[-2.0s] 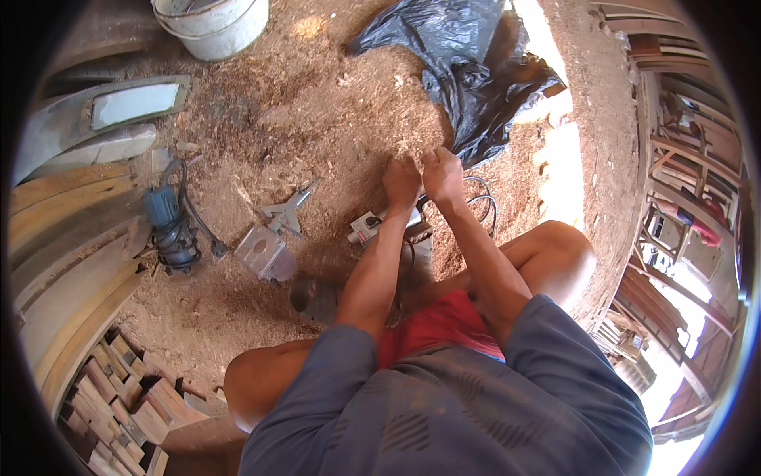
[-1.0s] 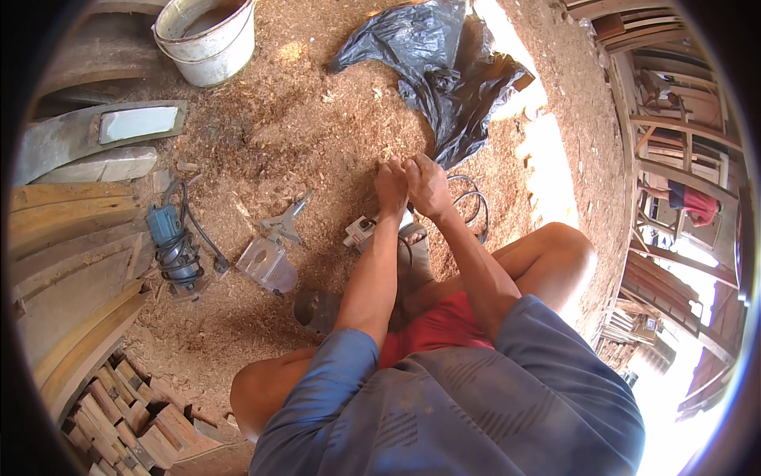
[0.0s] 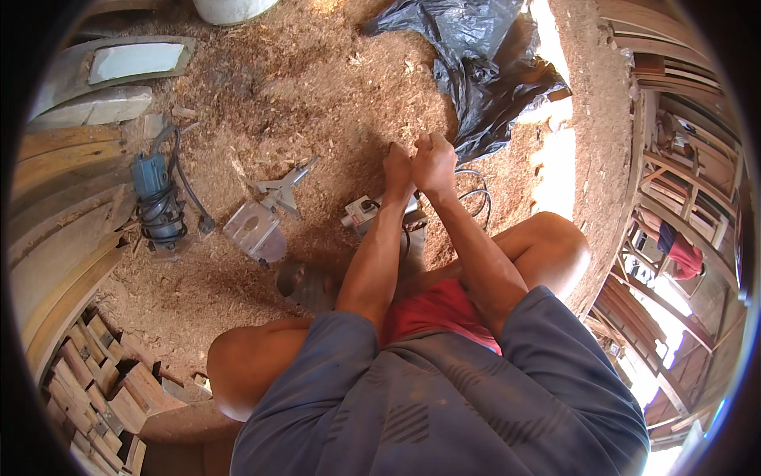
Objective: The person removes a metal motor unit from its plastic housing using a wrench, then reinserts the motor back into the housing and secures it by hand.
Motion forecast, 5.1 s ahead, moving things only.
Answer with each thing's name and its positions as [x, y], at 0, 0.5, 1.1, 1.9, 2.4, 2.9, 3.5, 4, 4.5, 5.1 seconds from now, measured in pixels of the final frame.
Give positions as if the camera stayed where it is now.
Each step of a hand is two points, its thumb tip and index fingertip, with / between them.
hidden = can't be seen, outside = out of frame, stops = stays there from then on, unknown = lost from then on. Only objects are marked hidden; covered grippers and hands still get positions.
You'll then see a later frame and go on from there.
silver trim router motor with cord: [407, 207] [407, 207] [393, 194] [383, 199] [388, 202] [389, 201] [385, 206] stops
left hand: [418, 148]/[405, 156] [420, 149]/[405, 156] [374, 111]/[374, 127] [395, 127]/[395, 145] [405, 133]/[404, 150] [402, 136]/[403, 152] [388, 134]/[390, 147] [393, 135]/[395, 145] [423, 147]/[417, 155] [418, 145]/[411, 152]
right hand: [424, 135]/[423, 147] [436, 135]/[432, 145] [408, 175]/[404, 176] [400, 176]/[404, 179] [403, 177]/[403, 180] [401, 171]/[406, 180] [452, 137]/[441, 147] [428, 154]/[424, 160] [446, 158]/[441, 158] [434, 142]/[424, 150]

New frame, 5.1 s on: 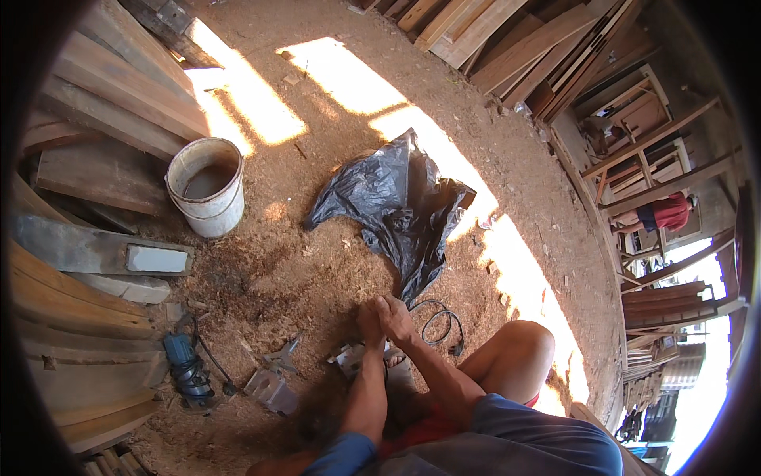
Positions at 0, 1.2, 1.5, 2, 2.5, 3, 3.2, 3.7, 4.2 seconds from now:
silver trim router motor with cord: [359, 358] [359, 358] [359, 358] [359, 358] [359, 358] [359, 358] [359, 358] [363, 348] [334, 349]
thin dark wrench: hidden hidden hidden hidden hidden hidden [383, 330] [347, 297] [347, 297]
left hand: [374, 298]/[372, 305] [372, 298]/[369, 305] [377, 294]/[371, 307] [374, 296]/[369, 309] [376, 298]/[369, 311] [374, 295]/[372, 307] [358, 288]/[360, 297] [367, 313]/[349, 304] [369, 330]/[363, 303]
right hand: [378, 291]/[376, 300] [367, 289]/[368, 292] [371, 290]/[374, 296] [367, 288]/[371, 295] [363, 288]/[371, 297] [366, 287]/[371, 293] [370, 271]/[371, 273] [377, 324]/[381, 324] [353, 302]/[353, 295]

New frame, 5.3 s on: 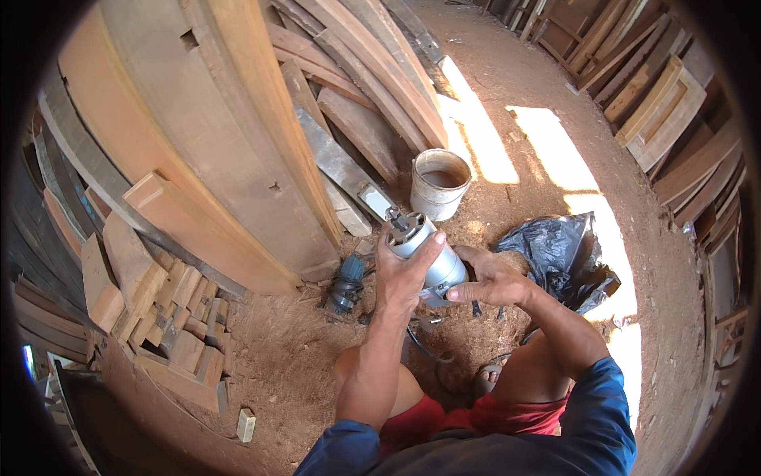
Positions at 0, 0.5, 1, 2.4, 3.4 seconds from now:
silver trim router motor with cord: [428, 258] [461, 257] [443, 256] [421, 262] [540, 235]
left hand: [439, 238]/[417, 221] [483, 271]/[458, 236] [444, 236]/[424, 217] [430, 243]/[407, 222] [399, 328]/[378, 294]
right hand: [447, 299]/[443, 262] [488, 249]/[475, 225] [479, 265]/[469, 247] [462, 284]/[456, 261] [526, 252]/[514, 238]

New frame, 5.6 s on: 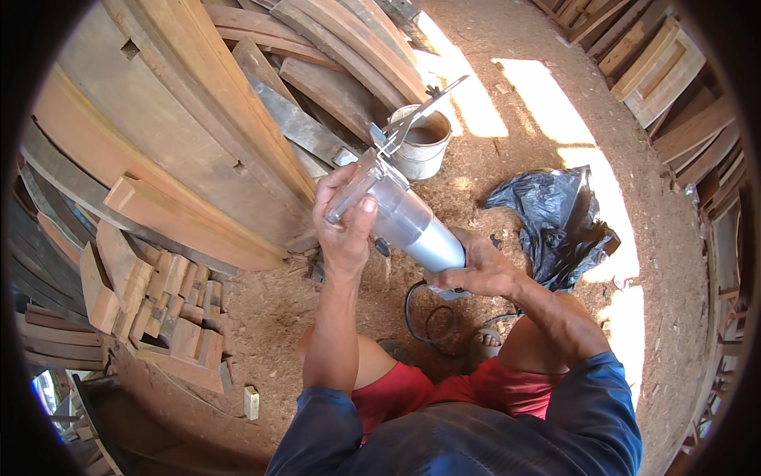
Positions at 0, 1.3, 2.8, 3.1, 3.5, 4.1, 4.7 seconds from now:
silver trim router motor with cord: [430, 243] [437, 234] [432, 214] [429, 210] [431, 210] [418, 214] [427, 207]
clear plastic router housing with metal guide: [380, 200] [409, 191] [373, 167] [381, 163] [393, 165] [372, 169] [390, 168]
left hand: [367, 200]/[351, 168] [425, 219]/[429, 178] [422, 203]/[408, 166] [434, 199]/[422, 171] [444, 213]/[422, 172] [406, 191]/[415, 176] [372, 180]/[418, 165]
right hand: [443, 280]/[432, 252] [434, 269]/[435, 228] [456, 247]/[435, 207] [464, 241]/[434, 209] [470, 235]/[431, 215] [469, 221]/[424, 214] [441, 242]/[443, 208]

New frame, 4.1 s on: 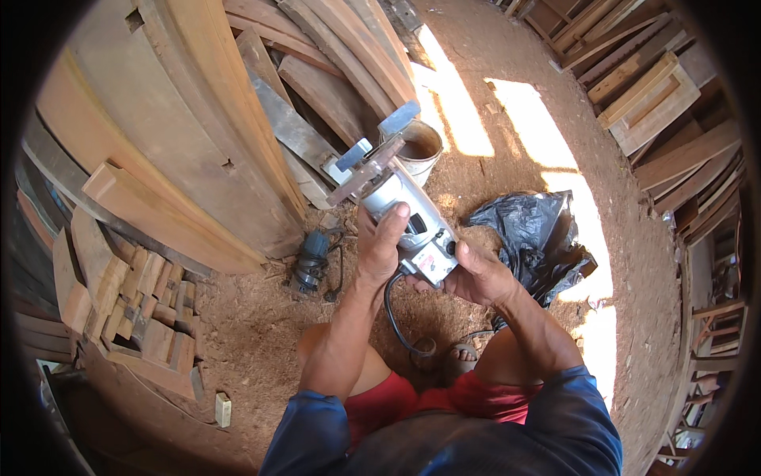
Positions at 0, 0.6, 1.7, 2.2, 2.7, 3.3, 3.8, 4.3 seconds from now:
silver trim router motor with cord: [416, 233] [424, 227] [419, 250] [422, 249] [430, 258] [420, 240] [430, 248] [418, 242]
clear plastic router housing with metal guide: [380, 187] [393, 187] [400, 201] [401, 196] [414, 202] [401, 189] [411, 195] [393, 192]
left hand: [408, 211]/[414, 195] [373, 196]/[418, 184] [393, 228]/[424, 200] [399, 221]/[427, 201] [430, 235]/[441, 208] [405, 216]/[428, 197] [420, 233]/[438, 205] [384, 215]/[422, 199]
right hand: [468, 245]/[418, 233] [437, 263]/[436, 228] [455, 274]/[415, 259] [455, 268]/[417, 251] [462, 275]/[423, 257] [456, 266]/[415, 249] [461, 279]/[421, 255] [449, 271]/[417, 254]

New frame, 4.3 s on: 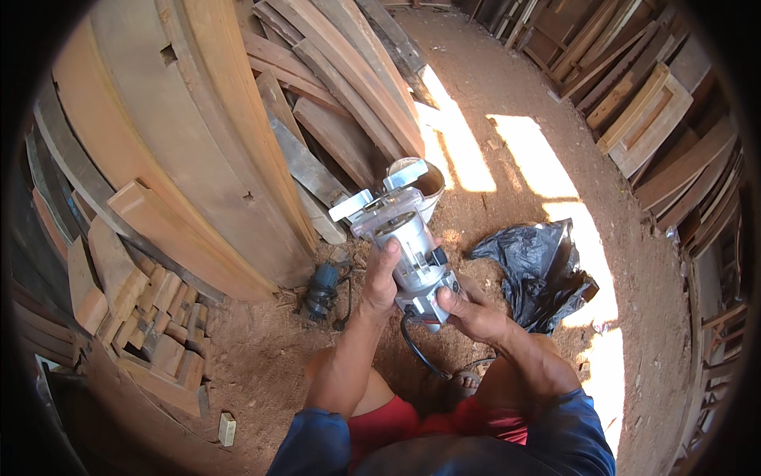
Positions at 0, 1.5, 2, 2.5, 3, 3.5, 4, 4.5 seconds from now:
silver trim router motor with cord: [416, 268] [419, 271] [421, 277] [429, 283] [427, 279] [423, 221] [406, 257] [406, 263]
clear plastic router housing with metal guide: [394, 224] [392, 228] [398, 231] [411, 234] [413, 227] [405, 166] [374, 212] [374, 218]
left hand: [385, 243]/[419, 230] [386, 247]/[421, 225] [412, 263]/[423, 229] [430, 268]/[432, 234] [428, 264]/[433, 230] [440, 231]/[407, 171] [397, 272]/[411, 224] [396, 269]/[406, 228]
right hand: [443, 293]/[417, 280] [447, 299]/[422, 274] [460, 291]/[420, 272] [465, 293]/[425, 282] [463, 290]/[421, 283] [438, 260]/[426, 228] [403, 305]/[432, 248] [402, 309]/[434, 253]

